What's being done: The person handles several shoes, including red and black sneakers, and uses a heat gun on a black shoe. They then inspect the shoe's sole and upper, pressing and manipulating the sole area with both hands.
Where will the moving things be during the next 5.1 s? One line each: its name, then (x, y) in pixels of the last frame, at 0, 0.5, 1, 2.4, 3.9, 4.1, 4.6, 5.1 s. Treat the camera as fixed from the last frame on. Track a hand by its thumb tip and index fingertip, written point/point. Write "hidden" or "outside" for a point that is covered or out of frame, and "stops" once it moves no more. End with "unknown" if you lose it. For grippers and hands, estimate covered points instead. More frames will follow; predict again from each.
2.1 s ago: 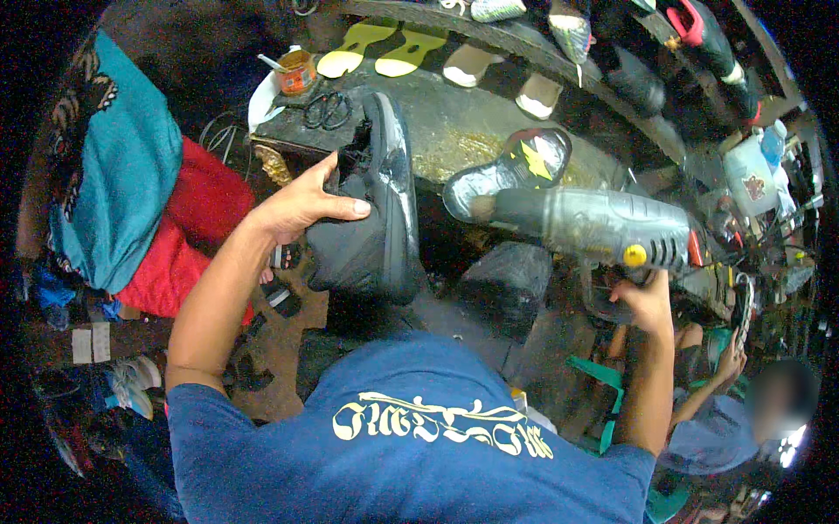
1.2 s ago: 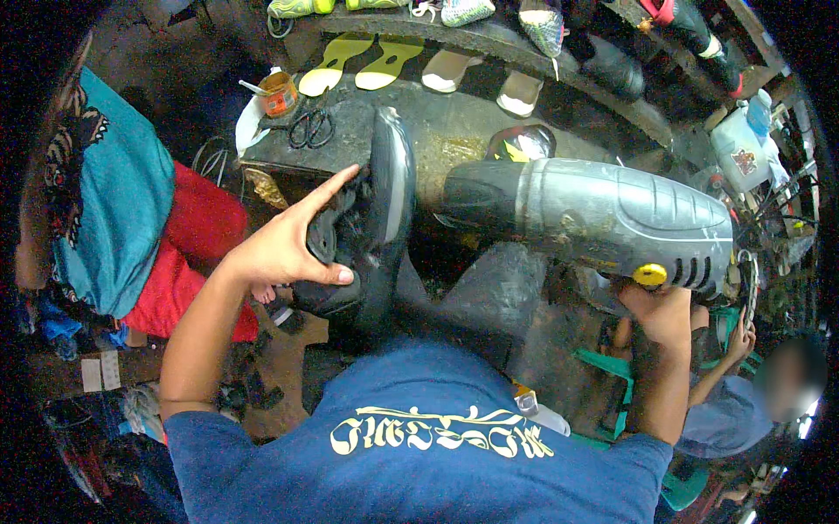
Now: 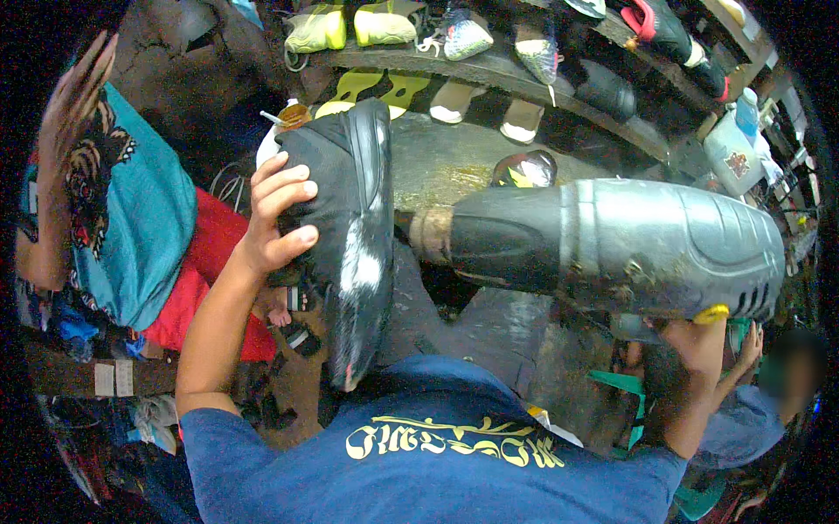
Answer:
black lace-up sneaker: (343, 223) (302, 244) (353, 193) (447, 279) (557, 302) (603, 324) (700, 321) (565, 323)
gray heat gun: (616, 249) (611, 164) (615, 215) (665, 228) (663, 241) stops
black outsole with multicolored tread: (524, 173) (524, 173) (524, 173) (524, 173) (524, 173) (524, 173) (559, 222) (468, 265)
left hand: (312, 233)/(309, 228) (254, 208)/(262, 164) (325, 204)/(335, 185) (444, 328)/(440, 286) (591, 232)/(629, 241) (588, 135)/(579, 144) (551, 162)/(560, 145) (466, 277)/(453, 226)
right hand: (656, 332)/(666, 302) (634, 238)/(649, 214) (635, 289)/(646, 259) (669, 261)/(687, 256) (572, 292)/(527, 274) (592, 316)/(554, 292) (693, 364)/(698, 341) (576, 377)/(604, 334)

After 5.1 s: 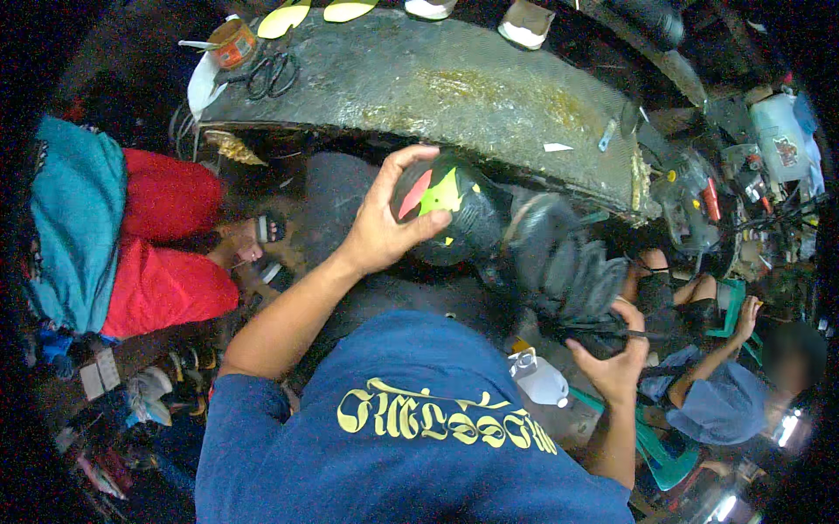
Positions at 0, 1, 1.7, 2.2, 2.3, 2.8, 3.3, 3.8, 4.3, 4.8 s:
black lace-up sneaker: (566, 278) (524, 258) (525, 262) (522, 258) (522, 258) (521, 263) (521, 258) (515, 257) (503, 268) (491, 275)
black outsole with multicolored tread: (448, 212) (466, 212) (466, 211) (466, 210) (466, 210) (465, 209) (464, 209) (467, 200) (458, 205) (437, 206)
left hand: (446, 220)/(430, 151) (494, 266)/(490, 163) unknown
right hand: (573, 343)/(611, 302) (552, 329)/(583, 290) (555, 332)/(583, 289) (556, 334)/(584, 290) (555, 333)/(584, 290) (555, 335)/(584, 291) (555, 333)/(584, 289) (554, 336)/(582, 293) (544, 343)/(568, 300) (543, 345)/(561, 293)

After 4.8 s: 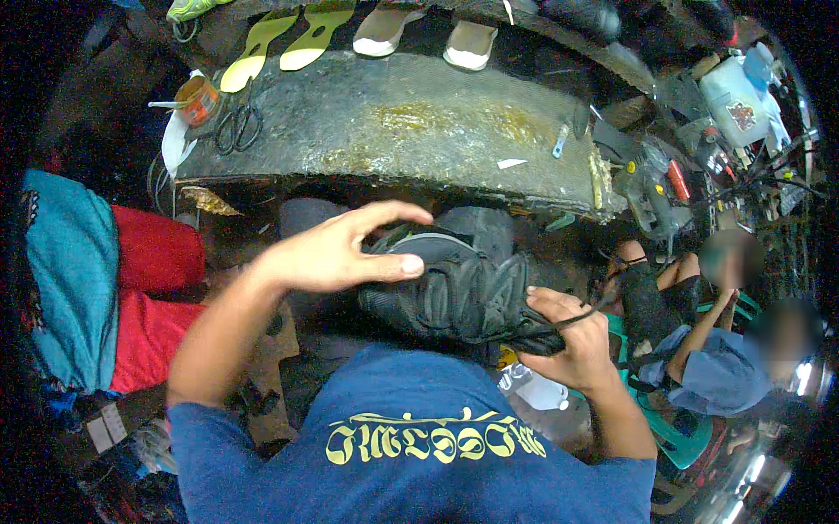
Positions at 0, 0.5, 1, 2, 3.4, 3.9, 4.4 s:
black lace-up sneaker: (459, 295) (527, 273) (736, 155) (511, 321) (530, 329) (524, 326) (516, 299)
black outsole with multicolored tread: (400, 238) (485, 151) (624, 28) (451, 270) (446, 271) (471, 265) (463, 231)
left hand: (421, 279)/(423, 222) (417, 296)/(435, 232) (582, 232)/(561, 103) (426, 360)/(470, 204) (383, 258)/(461, 181) (432, 264)/(489, 186) (421, 224)/(471, 181)
right hand: (523, 353)/(530, 301) (613, 333)/(666, 270) unknown

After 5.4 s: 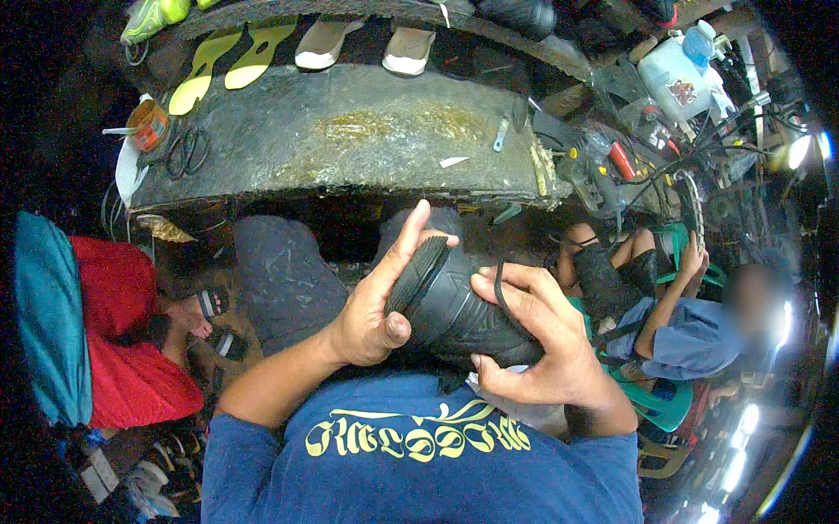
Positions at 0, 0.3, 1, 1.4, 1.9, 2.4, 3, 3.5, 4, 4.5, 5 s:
black lace-up sneaker: (469, 314) (470, 316) (471, 326) (450, 351) (469, 340) (462, 211) (465, 218) (410, 271) (369, 295) (423, 271) (413, 268)
black outsole with multicolored tread: (414, 282) (418, 287) (419, 297) (398, 341) (423, 330) (464, 250) (501, 229) (423, 302) (379, 327) (445, 289) (453, 271)
left hand: (396, 333)/(416, 204) (410, 343)/(422, 211) (412, 366)/(427, 219) (401, 331)/(444, 268) (426, 331)/(457, 251) (447, 238)/(432, 164) (501, 129)/(487, 142) (399, 206)/(404, 219) (332, 271)/(352, 263) (450, 209)/(431, 216) (471, 170)/(432, 191)
right hand: (485, 358)/(476, 278) (489, 363)/(480, 288) (487, 372)/(479, 298) (484, 397)/(462, 353) (497, 384)/(487, 332) (489, 179)/(483, 141) (548, 200)/(544, 184) (480, 304)/(483, 226) (400, 356)/(412, 287) (481, 287)/(480, 250) (502, 263)/(518, 196)

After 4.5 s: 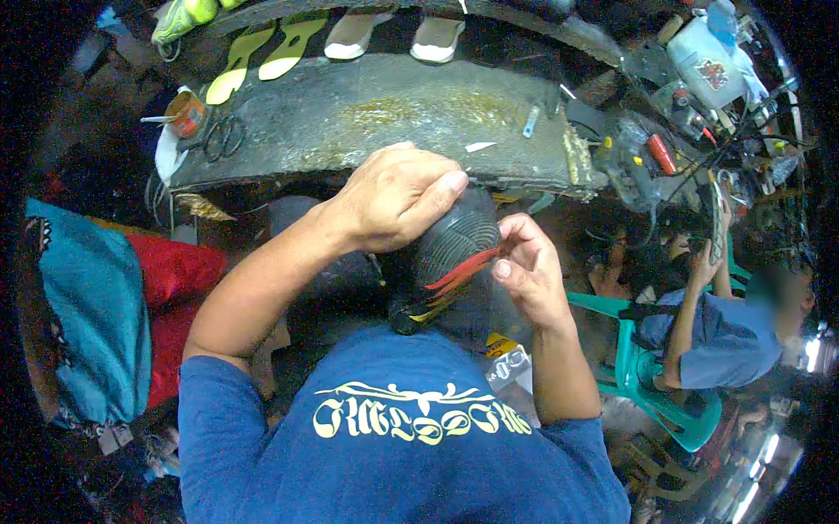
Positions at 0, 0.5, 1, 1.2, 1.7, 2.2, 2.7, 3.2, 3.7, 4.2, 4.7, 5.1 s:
black lace-up sneaker: (433, 249) (423, 246) (416, 247) (397, 241) (340, 263) (355, 219) (354, 213) (369, 218) (367, 250) (386, 251) (402, 223) (430, 241)
black outsole with multicolored tread: (454, 269) (463, 251) (452, 255) (429, 246) (371, 283) (393, 212) (361, 242) (385, 261) (375, 292) (392, 297) (412, 300) (426, 286)
light blue utility knife: (531, 121) (531, 121) (531, 121) (531, 121) (531, 121) (531, 121) (531, 121) (510, 152) (469, 212) (445, 265) (580, 253) (506, 251)
left hand: (458, 186)/(443, 195) (480, 148)/(446, 171) (480, 137)/(444, 158) (432, 152)/(404, 171) (318, 168)/(345, 169) (299, 68)/(334, 79) (244, 127)/(313, 145) (271, 175)/(338, 176) (335, 206)/(375, 221) (370, 215)/(395, 230) (383, 137)/(398, 172) (436, 177)/(439, 200)
right hand: (491, 268)/(495, 232) (511, 244)/(535, 178) (497, 252)/(534, 187) (495, 267)/(526, 200) (494, 247)/(505, 203) (516, 212)/(513, 196) (536, 160)/(543, 151) (516, 104)/(538, 112) (490, 224)/(479, 207) (449, 277)/(463, 255) (453, 330)/(493, 300) (466, 293)/(503, 260)

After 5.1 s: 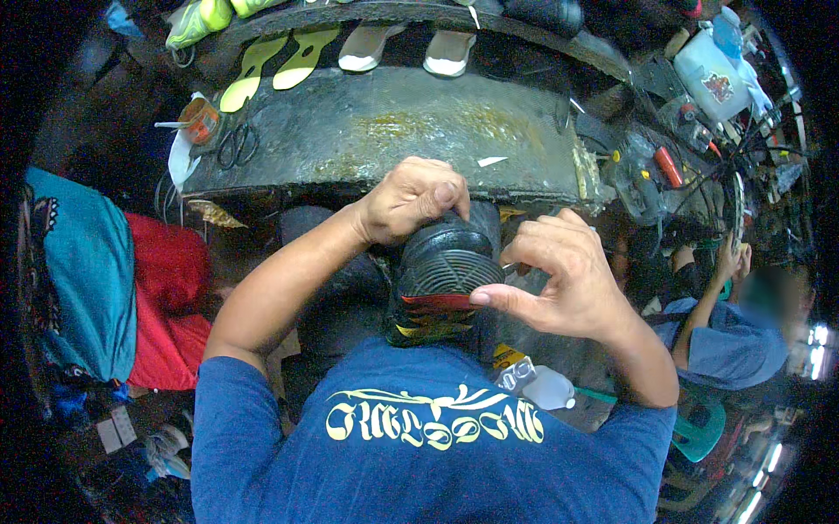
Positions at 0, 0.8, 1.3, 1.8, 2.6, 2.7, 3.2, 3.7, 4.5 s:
black lace-up sneaker: (443, 255) (392, 231) (335, 242) (334, 248) (333, 247) (324, 249) (239, 222) (331, 235) (374, 280)
black outsole with multicolored tread: (439, 299) (389, 288) (345, 293) (351, 299) (356, 285) (350, 282) (352, 324) (406, 333) (428, 269)
light blue utility knife: (516, 266) (497, 250) (415, 269) (424, 275) (507, 153) (515, 140) stops
left hand: (450, 194)/(452, 215) (343, 301)/(352, 275) (295, 316)/(284, 292) (318, 320)/(315, 295) (328, 291)/(332, 248) (322, 289)/(325, 246) (317, 357)/(293, 376) (249, 297)/(252, 126) (352, 333)/(319, 210)
right hand: (478, 307)/(513, 275) (462, 288)/(466, 239) (390, 318)/(388, 256) (391, 315)/(392, 255) (490, 119)/(510, 97) (459, 179)/(470, 142) (456, 249)/(392, 234) (394, 276)/(418, 148) (399, 318)/(434, 215)

